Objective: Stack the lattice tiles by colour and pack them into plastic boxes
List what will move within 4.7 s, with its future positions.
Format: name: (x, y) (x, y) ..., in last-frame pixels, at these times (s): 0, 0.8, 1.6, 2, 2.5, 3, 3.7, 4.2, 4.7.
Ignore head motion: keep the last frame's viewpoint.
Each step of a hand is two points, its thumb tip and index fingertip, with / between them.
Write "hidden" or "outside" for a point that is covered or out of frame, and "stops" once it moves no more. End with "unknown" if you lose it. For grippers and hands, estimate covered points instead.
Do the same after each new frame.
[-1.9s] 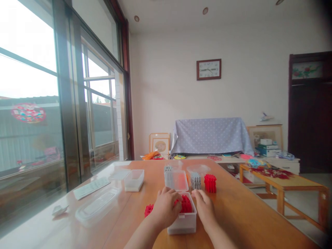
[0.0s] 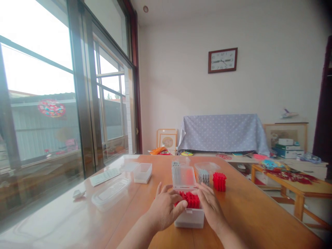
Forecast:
red lattice tile: hidden (158, 200) (180, 194) (183, 197) hidden hidden hidden hidden hidden
red lattice tile: hidden hidden hidden hidden hidden (160, 202) (184, 189) (187, 196) (189, 196)
left hand: (186, 202)/(187, 206) (155, 207)/(158, 196) (179, 199)/(182, 196) (184, 198)/(185, 203) (161, 193)/(165, 190) (157, 211)/(161, 198) (182, 194)/(183, 187) (189, 199)/(194, 197) (189, 192)/(193, 194)
right hand: (198, 192)/(192, 193) (210, 187)/(203, 190) (208, 187)/(203, 189) (207, 187)/(203, 189) (208, 188)/(203, 189) (206, 188)/(203, 190) (208, 187)/(204, 189) stops

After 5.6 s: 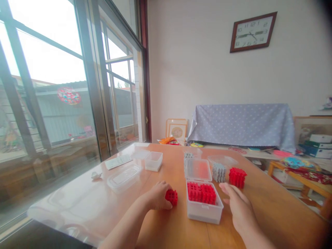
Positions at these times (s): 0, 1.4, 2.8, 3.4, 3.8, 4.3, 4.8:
clear plastic box with hinged lid: (203, 202) (197, 200) stops
stack of red lattice tiles: (172, 198) (173, 215) stops
left hand: (171, 209)/(173, 195) (173, 226)/(174, 212) stops
right hand: (226, 185)/(222, 185) (204, 209)/(202, 192) (205, 178)/(205, 174) (207, 178)/(205, 171) (207, 178)/(205, 173) (208, 181)/(209, 181) (208, 179)/(207, 174)

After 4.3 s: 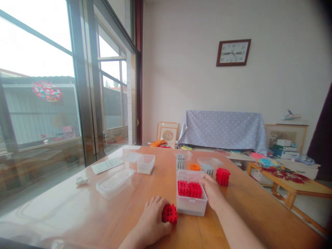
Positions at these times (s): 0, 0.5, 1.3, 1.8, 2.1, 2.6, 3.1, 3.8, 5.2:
red lattice tile: hidden hidden hidden (173, 209) (184, 191) (184, 191) (184, 201) (184, 203) hidden
left hand: (169, 226)/(169, 213) (169, 225)/(169, 213) (175, 227)/(173, 204) (179, 223)/(178, 198) (172, 216)/(169, 193) (167, 226)/(170, 206) (167, 225)/(170, 209) (167, 224)/(169, 210) (165, 210)/(166, 193)
right hand: (199, 181)/(200, 180) (199, 179)/(198, 174) (191, 202)/(188, 203) (178, 202)/(174, 195) (190, 189)/(188, 186) (190, 193)/(185, 191) (188, 195)/(187, 201) (184, 194)/(188, 204) (190, 184)/(187, 183)

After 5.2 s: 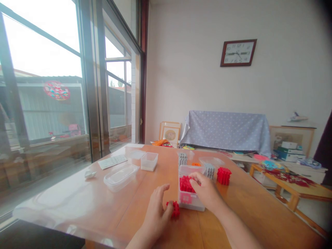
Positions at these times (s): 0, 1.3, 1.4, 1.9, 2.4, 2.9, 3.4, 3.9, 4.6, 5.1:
red lattice tile: hidden hidden hidden (177, 201) (188, 185) (185, 188) (185, 195) hidden hidden hidden
red lattice tile: hidden hidden hidden hidden hidden hidden hidden (174, 204) (186, 185) (184, 187)
left hand: (168, 202)/(168, 187) (171, 217)/(175, 199) (171, 216)/(175, 198) (177, 211)/(180, 192) (167, 207)/(171, 194) (171, 219)/(174, 199) (171, 217)/(173, 201) (173, 215)/(175, 196) (168, 209)/(168, 194) (168, 216)/(172, 203)
right hand: (191, 180)/(188, 179) (188, 187)/(190, 197) (189, 185)/(189, 195) (181, 194)/(178, 197) (193, 182)/(190, 180) (190, 188)/(186, 191) (187, 186)/(190, 196) (184, 188)/(182, 191) (193, 182)/(189, 180) (190, 187)/(184, 186)

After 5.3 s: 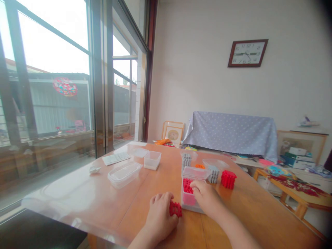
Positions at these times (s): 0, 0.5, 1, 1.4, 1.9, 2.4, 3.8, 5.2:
stack of red lattice tiles: (175, 209) (175, 208) (174, 205) (174, 205) (174, 204) (176, 200) hidden hidden
left hand: (171, 216)/(175, 203) (171, 216)/(175, 200) (171, 213)/(174, 199) (171, 212)/(174, 198) (171, 210)/(174, 197) (172, 208)/(173, 194) (183, 204)/(184, 191) (184, 206)/(186, 193)
right hand: (196, 189)/(190, 191) (196, 189)/(191, 192) (196, 189)/(191, 189) (204, 187)/(198, 187) (208, 192)/(202, 194) (211, 189)/(205, 189) (208, 188)/(204, 184) (200, 204)/(200, 198)

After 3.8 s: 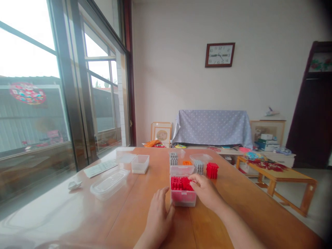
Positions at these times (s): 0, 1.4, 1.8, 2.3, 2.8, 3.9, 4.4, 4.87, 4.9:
left hand: (170, 204)/(170, 191) (171, 205)/(172, 193) (171, 206)/(172, 194) (171, 205)/(171, 193) (172, 206)/(172, 190) (173, 207)/(170, 185) (173, 205)/(172, 186) (174, 194)/(173, 185) (174, 194)/(173, 184)
right hand: (192, 184)/(189, 181) (187, 200)/(186, 194) (188, 197)/(186, 191) (191, 188)/(191, 183) (195, 191)/(193, 188) (192, 186)/(191, 184) (192, 189)/(189, 184) (190, 195)/(189, 183) (190, 195)/(190, 183)

